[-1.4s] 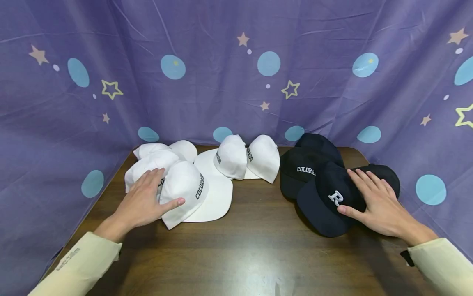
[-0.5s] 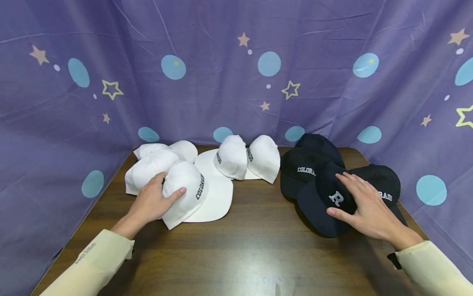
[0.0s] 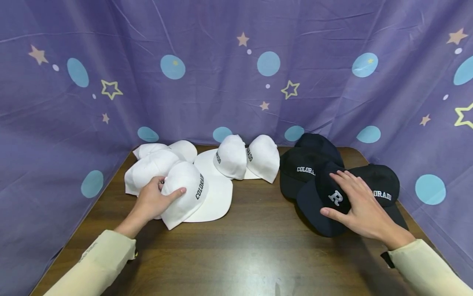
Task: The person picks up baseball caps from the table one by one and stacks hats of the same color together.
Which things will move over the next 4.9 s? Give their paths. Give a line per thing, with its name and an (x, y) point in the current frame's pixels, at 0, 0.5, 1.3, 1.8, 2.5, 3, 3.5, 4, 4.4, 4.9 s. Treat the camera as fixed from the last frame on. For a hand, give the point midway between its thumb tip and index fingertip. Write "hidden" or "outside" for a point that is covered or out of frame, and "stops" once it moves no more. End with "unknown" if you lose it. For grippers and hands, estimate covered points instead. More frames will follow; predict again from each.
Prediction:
white Colorado baseball cap: (191, 192) (192, 192) (197, 193) (202, 196) (210, 204) (215, 210) (216, 220) (210, 230) (211, 236) (211, 236)
left hand: (169, 183) (173, 184) (179, 177) (185, 176) (196, 181) (204, 183) (207, 189) (201, 195) (201, 200) (200, 200)
right hand: (321, 192) (318, 193) (314, 194) (313, 196) (309, 201) (305, 203) unknown

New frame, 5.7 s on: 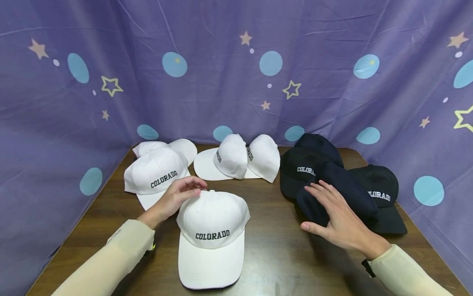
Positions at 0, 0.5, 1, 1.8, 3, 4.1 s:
navy baseball cap with R logo: (316, 204) (316, 204) (316, 204) (316, 204) (316, 204) (330, 204)
left hand: (198, 189) (195, 187) (191, 186) (183, 187) (184, 191) (184, 192)
right hand: (298, 206) (302, 202) (306, 198) (322, 187) (346, 181) (343, 184)

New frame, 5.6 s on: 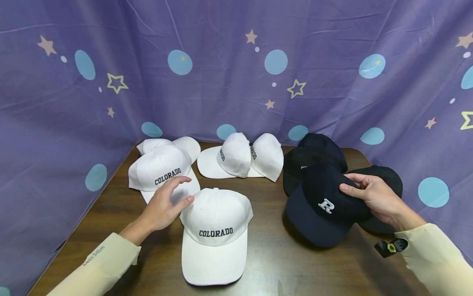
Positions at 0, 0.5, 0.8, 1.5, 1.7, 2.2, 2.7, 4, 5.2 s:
navy baseball cap with R logo: (324, 206) (317, 212) (310, 215) (302, 227) (299, 230) (294, 236) stops
left hand: (185, 189) (183, 188) (181, 189) (180, 190) (180, 190) (179, 191) (179, 190) (174, 185) (146, 167)
right hand: (333, 185) (323, 190) (317, 193) (303, 201) (300, 203) (292, 209) (289, 206) (307, 190) (321, 193)

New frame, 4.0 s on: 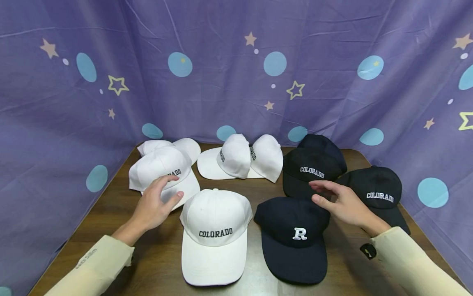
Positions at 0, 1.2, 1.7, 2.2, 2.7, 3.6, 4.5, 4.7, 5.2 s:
white Colorado baseball cap: (163, 173) (163, 173) (163, 173) (166, 177) (168, 177) (165, 170) (167, 156) (170, 155) (185, 163)
left hand: (174, 185) (146, 168) (134, 164) (136, 167) (142, 168) (145, 153) (138, 133) (141, 131) (155, 135)
right hand: (306, 190) (320, 193) (322, 194) (322, 194) (324, 194) stops

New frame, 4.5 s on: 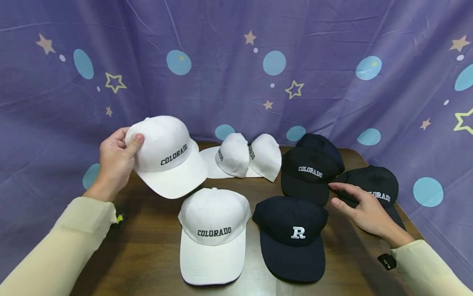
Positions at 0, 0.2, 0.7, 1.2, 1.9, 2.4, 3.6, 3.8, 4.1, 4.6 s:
white Colorado baseball cap: (167, 155) (170, 154) (185, 162) (200, 175) (209, 194) (210, 207) (213, 226) (213, 228) stops
left hand: (137, 132) (139, 130) (154, 134) (170, 145) (181, 160) (186, 173) (196, 192) (195, 193) (193, 192) (190, 196)
right hand: (325, 193) (325, 192) (324, 192) (321, 193) (318, 193) (311, 195) (296, 195) (293, 196) (289, 196) (283, 193)

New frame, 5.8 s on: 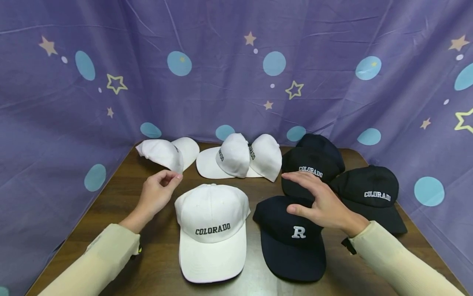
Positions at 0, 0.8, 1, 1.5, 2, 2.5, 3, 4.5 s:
white Colorado baseball cap: (168, 153) (168, 153) (168, 153) (167, 153) (165, 155) (160, 157) (156, 159) (167, 149)
left hand: (175, 177) (154, 162) (154, 162) (165, 164) (158, 161) (152, 154) (142, 150) (143, 131)
right hand: (280, 192) (284, 192) (284, 192) (285, 192) (284, 192) (283, 192) (285, 192) (292, 189)

